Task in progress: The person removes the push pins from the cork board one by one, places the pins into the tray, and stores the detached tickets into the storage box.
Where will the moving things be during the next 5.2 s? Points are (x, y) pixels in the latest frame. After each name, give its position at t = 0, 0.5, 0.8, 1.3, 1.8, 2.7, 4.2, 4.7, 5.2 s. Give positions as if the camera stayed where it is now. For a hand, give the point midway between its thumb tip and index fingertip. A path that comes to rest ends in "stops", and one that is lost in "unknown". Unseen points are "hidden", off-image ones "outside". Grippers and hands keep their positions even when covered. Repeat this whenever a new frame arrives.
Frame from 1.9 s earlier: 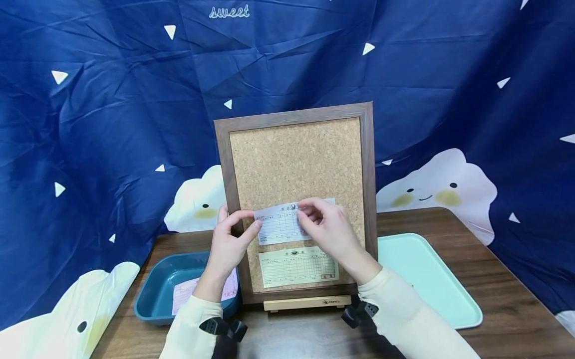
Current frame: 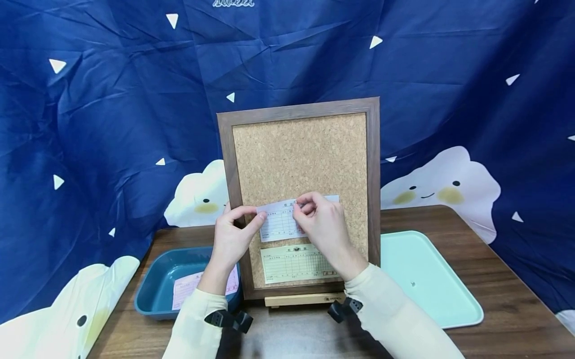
small metal push pin: (296, 203) (295, 203) (295, 203) (295, 203) (297, 203) (298, 203) (303, 207) (306, 210) (308, 210)
right hand: (303, 205) (303, 206) (303, 205) (304, 206) (305, 206) (306, 208) (310, 212) (313, 213) (315, 214)

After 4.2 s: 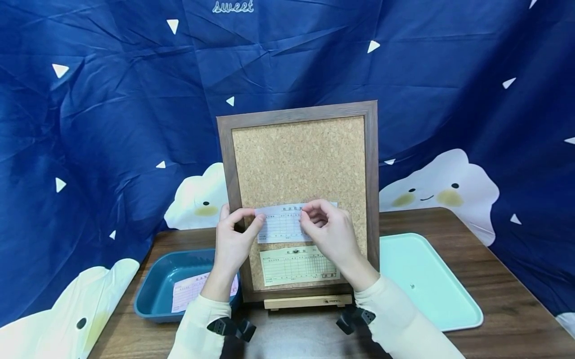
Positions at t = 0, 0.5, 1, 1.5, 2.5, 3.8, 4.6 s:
white paper ticket: (296, 222) (293, 223) (290, 222) (284, 221) (273, 219) (257, 222) (251, 224)
small metal push pin: (302, 209) (305, 212) (307, 212) (309, 212) (314, 213) (326, 216) (334, 216)
left hand: (270, 215) (267, 215) (263, 216) (258, 216) (245, 214) (229, 218) (222, 219)
right hand: (309, 214) (312, 215) (313, 216) (316, 216) (322, 215) (333, 217) (342, 217)

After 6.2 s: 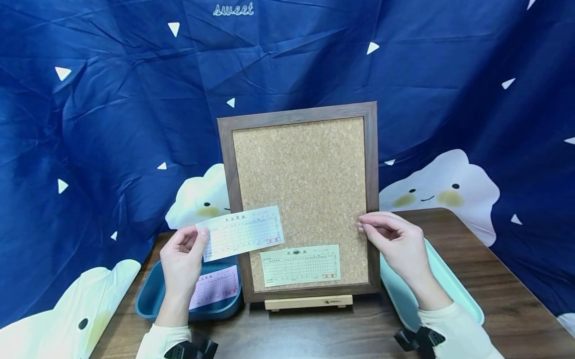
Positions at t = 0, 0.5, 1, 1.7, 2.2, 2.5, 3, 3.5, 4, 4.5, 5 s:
white paper ticket: (240, 233) (237, 236) (231, 240) (224, 247) (215, 251) (213, 255) (207, 260) (202, 264) (196, 267) (193, 278) (193, 286)
small metal push pin: (359, 221) (369, 227) (382, 229) (396, 234) (398, 240) (400, 241) (403, 249) (406, 254) (409, 257) (411, 260) (412, 262)
left hand: (212, 227) (208, 231) (203, 234) (195, 239) (186, 245) (184, 248) (178, 252) (174, 257) (169, 261) (166, 269) (168, 275)
right hand: (369, 222) (379, 228) (390, 228) (404, 234) (406, 240) (408, 242) (411, 248) (413, 254) (416, 258) (418, 261) (420, 262)

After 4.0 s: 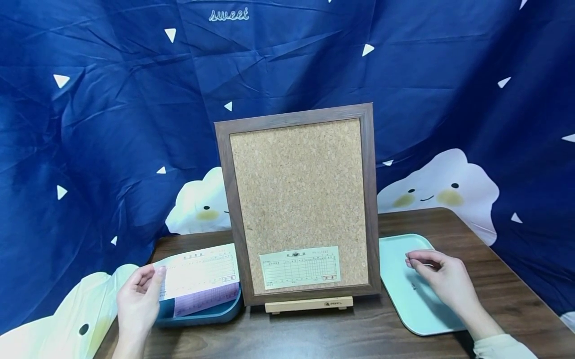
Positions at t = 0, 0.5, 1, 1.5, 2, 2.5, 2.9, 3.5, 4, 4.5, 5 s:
white paper ticket: (196, 270) (190, 282) (189, 288) (202, 295) stops
small metal push pin: (408, 257) (410, 260) (412, 262) (403, 293) stops
left hand: (169, 265) (166, 273) (168, 279) (171, 280) (174, 278) (183, 271) (189, 269) (197, 267) (203, 266) (211, 264) (220, 266)
right hand: (416, 258) (418, 261) (420, 263) (421, 263) (421, 259) (420, 253) (420, 251) (415, 251) (412, 250) (408, 249) (404, 248)

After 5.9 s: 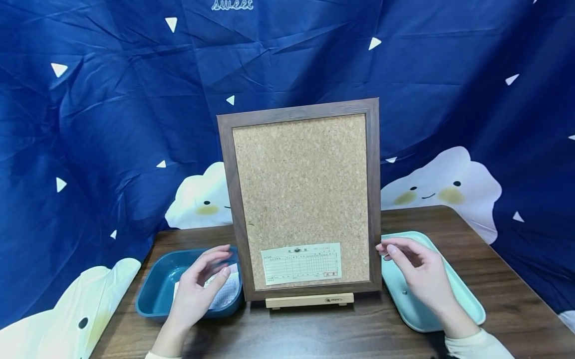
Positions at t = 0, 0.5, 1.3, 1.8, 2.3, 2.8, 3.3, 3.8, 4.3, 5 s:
left hand: (236, 261) (243, 260) (254, 259) (261, 258) (266, 256) (270, 256) (272, 257) (272, 259) (274, 263) (276, 268)
right hand: (392, 245) (385, 244) (362, 247) (353, 249) (340, 251) (327, 251) (324, 251) (318, 253) (313, 256) (305, 255)

